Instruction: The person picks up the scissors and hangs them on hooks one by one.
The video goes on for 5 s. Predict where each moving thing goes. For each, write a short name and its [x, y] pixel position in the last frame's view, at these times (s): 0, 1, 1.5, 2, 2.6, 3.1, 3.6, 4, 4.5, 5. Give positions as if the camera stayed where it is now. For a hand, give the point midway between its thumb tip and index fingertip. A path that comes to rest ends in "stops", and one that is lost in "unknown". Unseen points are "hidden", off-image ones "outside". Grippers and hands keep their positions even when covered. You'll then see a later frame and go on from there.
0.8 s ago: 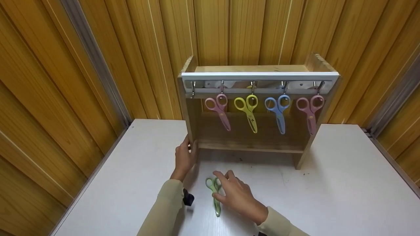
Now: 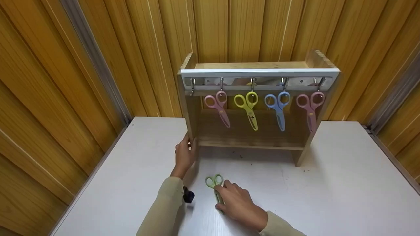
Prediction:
green scissors: [217, 190] [220, 190] [222, 188] [222, 189] [223, 182] [220, 157] [206, 133] [196, 117] [195, 109] [194, 109]
right hand: [219, 201] [237, 202] [238, 201] [239, 201] [241, 191] [240, 168] [224, 145] [212, 133] [209, 125] [206, 126]

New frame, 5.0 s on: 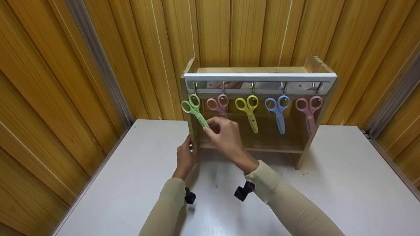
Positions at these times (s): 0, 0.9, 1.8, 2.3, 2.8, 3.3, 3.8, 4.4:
right hand: [208, 128] [206, 129] [206, 126] [206, 126] [206, 127] [211, 137] [232, 164] [269, 174]

